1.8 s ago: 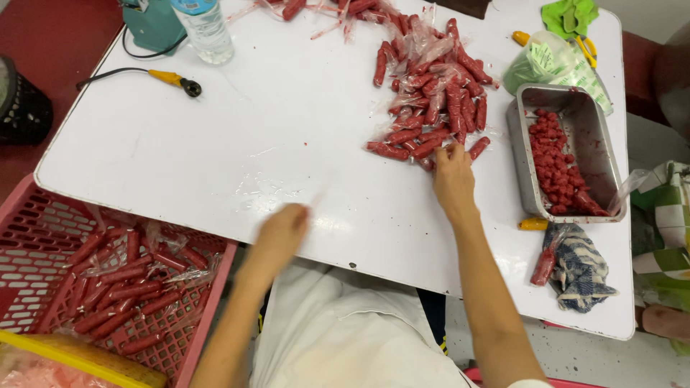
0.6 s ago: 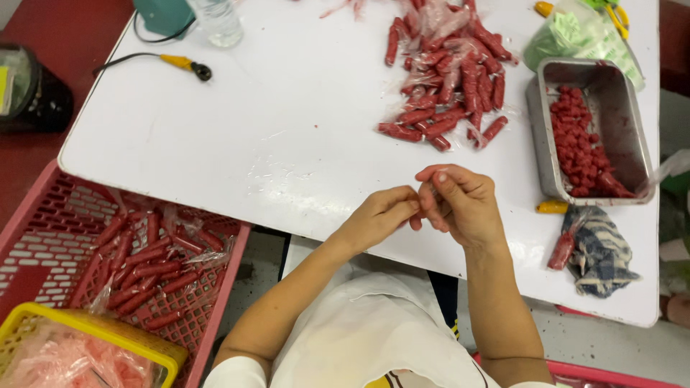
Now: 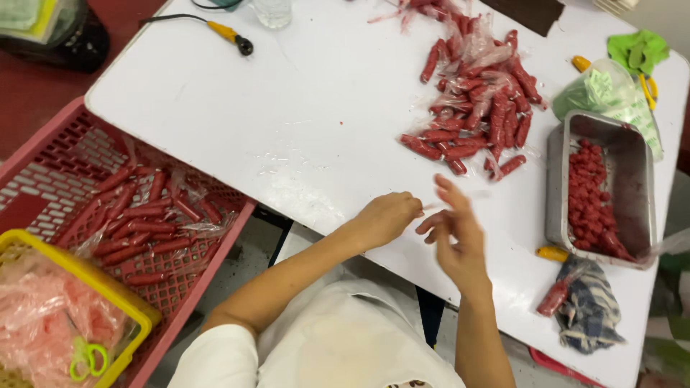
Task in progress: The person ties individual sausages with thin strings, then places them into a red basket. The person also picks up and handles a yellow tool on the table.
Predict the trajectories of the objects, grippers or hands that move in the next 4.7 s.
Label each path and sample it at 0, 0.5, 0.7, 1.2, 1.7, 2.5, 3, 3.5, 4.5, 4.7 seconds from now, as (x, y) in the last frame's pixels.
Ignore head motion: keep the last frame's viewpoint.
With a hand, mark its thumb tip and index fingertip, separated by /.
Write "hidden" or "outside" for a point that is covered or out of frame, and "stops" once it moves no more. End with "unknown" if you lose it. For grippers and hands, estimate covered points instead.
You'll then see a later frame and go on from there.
red sausage in clear wrap: (417, 212) (445, 199) (421, 222) (413, 247) (426, 228) (352, 196) hidden hidden hidden hidden
red sausage in clear wrap: (422, 147) (422, 147) (422, 147) (422, 147) (422, 147) (417, 143) (428, 151) (408, 255) (409, 236) (400, 227)
left hand: (413, 213)/(414, 218) (421, 214)/(422, 206) (410, 220)/(416, 214) (423, 227)/(429, 229) (418, 226)/(421, 217) (355, 197)/(358, 191) (399, 162)/(399, 134) (440, 223)/(441, 241) (416, 221)/(415, 214) (411, 219)/(408, 217)
right hand: (445, 217)/(441, 188) (428, 224)/(420, 212) (427, 221)/(418, 227) (429, 221)/(435, 209) (430, 221)/(426, 214) (418, 147)/(416, 148) (475, 134)/(469, 132) (488, 176)/(486, 170) (427, 224)/(415, 221) (419, 220)/(409, 218)

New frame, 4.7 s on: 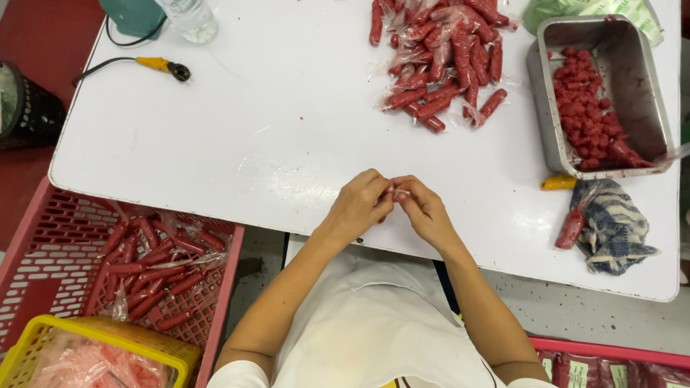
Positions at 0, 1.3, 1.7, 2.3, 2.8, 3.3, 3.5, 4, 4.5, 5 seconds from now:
red sausage in clear wrap: (385, 205) (407, 191) hidden hidden hidden hidden hidden hidden hidden hidden
red sausage in clear wrap: (491, 105) (491, 105) (489, 103) (440, 178) (396, 235) (388, 185) (410, 196) (474, 229) (431, 226) (393, 184)
left hand: (390, 195)/(387, 193) (409, 193)/(409, 191) (307, 200)/(311, 202) (437, 183)/(431, 194) (411, 206)/(422, 218) (389, 173)/(394, 187) (417, 176)/(415, 179) (524, 203)/(519, 216) (469, 194)/(463, 209) (404, 155)/(416, 159)
right hand: (398, 194)/(389, 194) (415, 175)/(416, 181) (456, 122)/(465, 115) (457, 163)/(444, 162) (460, 139)/(450, 137) (398, 179)/(390, 168) (432, 174)/(433, 174) (546, 187)/(547, 189) (532, 147)/(542, 150) (449, 164)/(430, 158)

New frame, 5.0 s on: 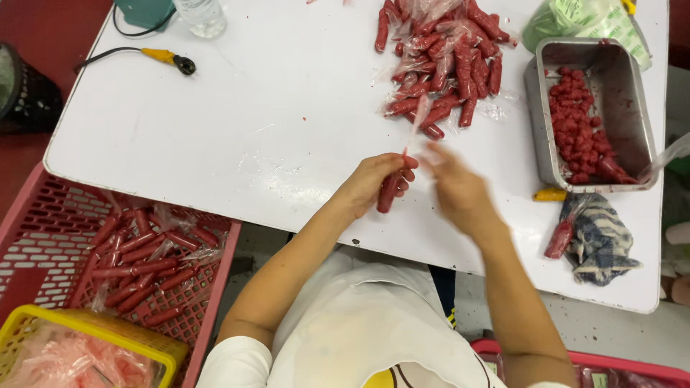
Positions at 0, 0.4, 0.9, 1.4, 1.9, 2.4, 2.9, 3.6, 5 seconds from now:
red sausage in clear wrap: (389, 190) (414, 223) (394, 209) (370, 214) (404, 196) hidden hidden hidden hidden
red sausage in clear wrap: (495, 75) (495, 75) (495, 75) (495, 75) (495, 75) (495, 75) (495, 75) hidden (369, 202)
left hand: (401, 162)/(412, 166) (391, 213)/(395, 205) (394, 191)/(393, 186) (379, 192)/(372, 189) (402, 193)/(405, 192) (422, 198)/(421, 201) (208, 213)/(209, 221) (438, 165)/(436, 146) (388, 177)/(397, 182)
right hand: (445, 173)/(427, 166) (392, 210)/(385, 202) (417, 188)/(400, 184) (383, 191)/(383, 184) (410, 195)/(408, 189) (438, 174)/(433, 178) (505, 97)/(503, 81) (464, 164)/(454, 160) (392, 200)/(378, 166)

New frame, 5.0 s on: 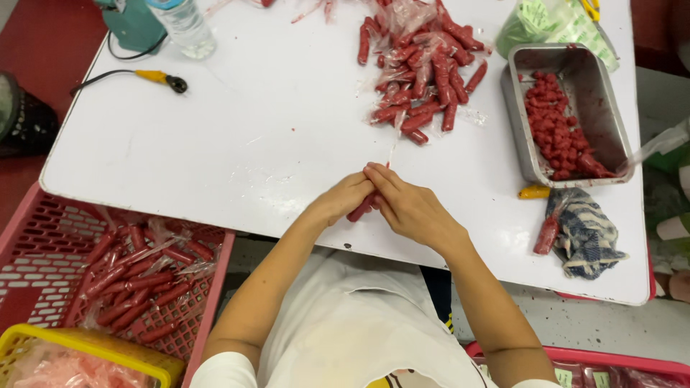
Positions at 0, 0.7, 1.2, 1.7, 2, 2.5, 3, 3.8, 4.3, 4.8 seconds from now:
red sausage in clear wrap: (362, 207) (421, 218) (411, 195) (373, 243) (380, 210) (390, 220) (369, 204) (422, 204) hidden hidden
red sausage in clear wrap: (416, 122) (416, 122) (416, 122) (416, 122) (416, 122) (416, 122) (416, 122) (416, 122) (417, 123) (383, 179)
left hand: (378, 180)/(387, 185) (448, 193)/(440, 205) (424, 178)/(428, 190) (363, 226)/(365, 215) (373, 197)/(373, 191) (396, 203)/(391, 202) (366, 198)/(363, 200) (416, 200)/(419, 201) (232, 194)/(232, 190) (388, 196)/(392, 150)
right hand: (383, 199)/(367, 167) (454, 182)/(462, 182) (553, 123)/(554, 97) (375, 209)/(368, 206) (386, 197)/(383, 202) (403, 206)/(400, 197) (379, 199)/(366, 192) (434, 183)/(431, 185) (431, 131)/(423, 108) (410, 165)/(405, 159)

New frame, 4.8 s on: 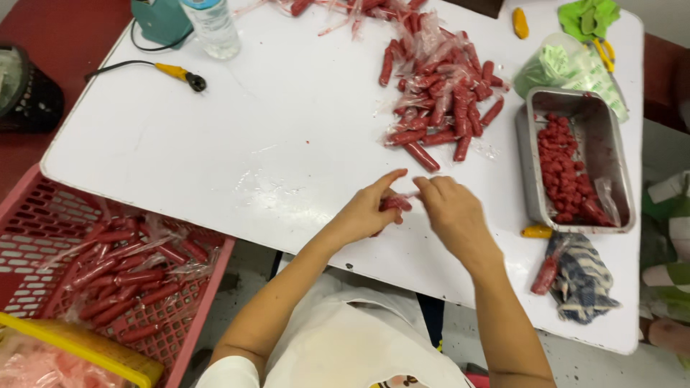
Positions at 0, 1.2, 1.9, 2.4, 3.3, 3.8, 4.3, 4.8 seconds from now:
red sausage in clear wrap: (395, 203) (371, 218) (385, 249) (386, 227) (368, 232) hidden hidden hidden
red sausage in clear wrap: (422, 157) (422, 157) (422, 157) (422, 157) (422, 157) (412, 204) (397, 230) (348, 237)
red sausage in clear wrap: (405, 137) (405, 137) (405, 137) (405, 137) (405, 137) (405, 184) (408, 210) (408, 210)
left hand: (397, 220)/(406, 174) (376, 225)/(376, 214) (391, 233)/(387, 231) (381, 220)/(379, 225) (376, 226)/(376, 224) (375, 219)/(378, 215) (406, 241)/(400, 232) (360, 217)/(369, 225)
right hand: (422, 191)/(419, 184) (388, 226)/(384, 227) (397, 232)/(394, 222) (394, 225)/(385, 217) (423, 180)/(420, 184) (410, 205)/(413, 198) (423, 228)/(409, 221) (389, 223)/(370, 196)

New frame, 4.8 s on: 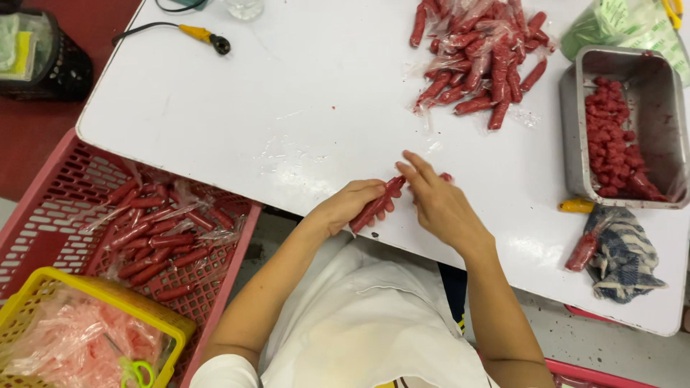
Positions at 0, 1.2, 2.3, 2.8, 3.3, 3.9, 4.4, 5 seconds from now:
red sausage in clear wrap: (373, 208) (505, 207) (399, 204) (390, 202) (389, 189) hidden hidden hidden
red sausage in clear wrap: (443, 179) (443, 179) (443, 179) (443, 179) (443, 179) (443, 179) (424, 194) (450, 251)
left hand: (386, 187)/(395, 196) (510, 179)/(504, 191) (410, 194)/(407, 188) (397, 193)/(394, 194) (385, 186)/(388, 189) (425, 203)/(425, 206) (282, 172)/(276, 156) (482, 217)/(479, 235)
right hand: (417, 193)/(399, 164) (620, 150)/(634, 147) (418, 189)/(410, 189) (395, 207)/(396, 199) (398, 189)/(395, 183) (456, 176)/(454, 180) (452, 199)/(449, 194) (469, 179)/(465, 180)

